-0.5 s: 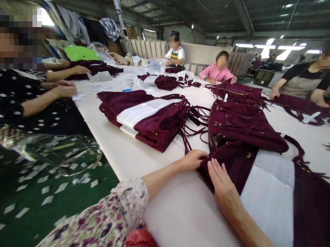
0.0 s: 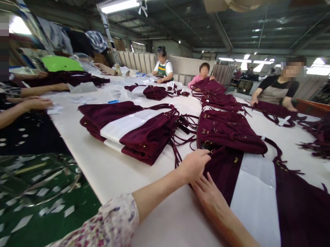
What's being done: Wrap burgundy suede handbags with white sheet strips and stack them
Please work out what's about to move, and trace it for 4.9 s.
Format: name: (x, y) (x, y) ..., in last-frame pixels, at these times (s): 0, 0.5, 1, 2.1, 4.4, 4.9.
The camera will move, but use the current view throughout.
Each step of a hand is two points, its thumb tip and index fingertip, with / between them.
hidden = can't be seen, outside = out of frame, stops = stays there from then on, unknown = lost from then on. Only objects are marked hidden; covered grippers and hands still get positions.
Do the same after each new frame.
burgundy suede handbag with white band: (255, 193) (263, 187) (252, 180) (269, 208) (106, 120) (130, 108)
left hand: (206, 169)/(213, 165) (227, 216)/(232, 200) (227, 219)/(230, 197) (206, 177)/(211, 164) unknown

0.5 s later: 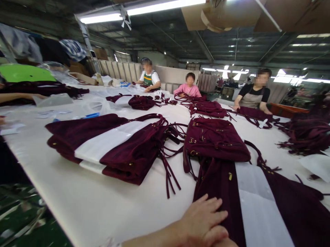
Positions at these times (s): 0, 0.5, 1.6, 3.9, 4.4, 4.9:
burgundy suede handbag with white band: (256, 199) (246, 190) (265, 218) (85, 143) (115, 126) (115, 126)
left hand: (226, 235)/(230, 215) (227, 238)/(228, 211) (201, 192)/(206, 177) unknown

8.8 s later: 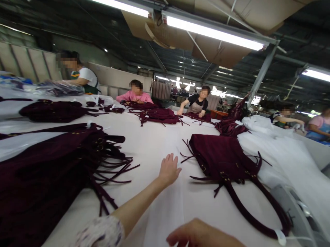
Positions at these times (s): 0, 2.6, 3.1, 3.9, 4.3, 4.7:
burgundy suede handbag: (222, 158) (212, 200) (271, 214) (209, 85) (174, 170) (181, 166)
white sheet strip: (168, 192) (173, 187) (169, 194) (172, 175) (171, 234) outside
left hand: (178, 169)/(177, 158) (185, 191)/(183, 177) (184, 190)/(180, 177) (186, 192)/(183, 180) (184, 196)/(185, 184) (189, 196)/(186, 182)
right hand: outside/(166, 245) (188, 170)/(191, 169) (268, 183)/(261, 175) (217, 76)/(218, 69) (182, 189)/(173, 182) (190, 176)/(178, 169)

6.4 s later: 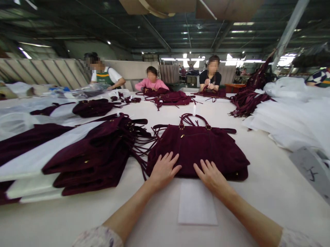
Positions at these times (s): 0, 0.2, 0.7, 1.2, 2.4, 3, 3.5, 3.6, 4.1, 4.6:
burgundy suede handbag: (197, 152) (197, 150) (189, 148) (188, 146) (187, 150) (193, 151) (196, 153) (194, 159) (192, 162) (187, 153)
left hand: (180, 164)/(179, 153) (179, 165)/(179, 154) (224, 172)/(230, 153) (219, 165)/(231, 151) (222, 174)/(237, 158) (196, 182)/(201, 157) (176, 181)/(186, 169) (174, 185)/(186, 172) (201, 128)/(200, 127) (197, 131)/(197, 129)
right hand: (204, 172)/(194, 163) (219, 172)/(209, 157) (235, 170)/(225, 161) (240, 141)/(237, 142) (239, 162)/(232, 162) (222, 184)/(217, 159) (233, 177)/(215, 173) (235, 182)/(216, 178) unknown

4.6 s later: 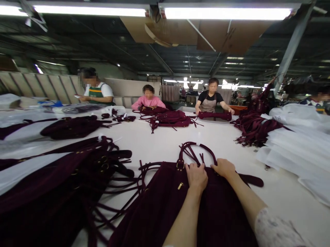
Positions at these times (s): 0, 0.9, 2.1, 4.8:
burgundy suede handbag: (191, 209) (193, 209) (191, 208) outside
left hand: (204, 170)/(205, 166) (200, 170)/(203, 167) (200, 171)/(202, 165) (177, 183)/(177, 178)
right hand: (213, 164)/(216, 161) (212, 152)/(214, 154) (199, 160)/(204, 162) (216, 239)/(205, 225)

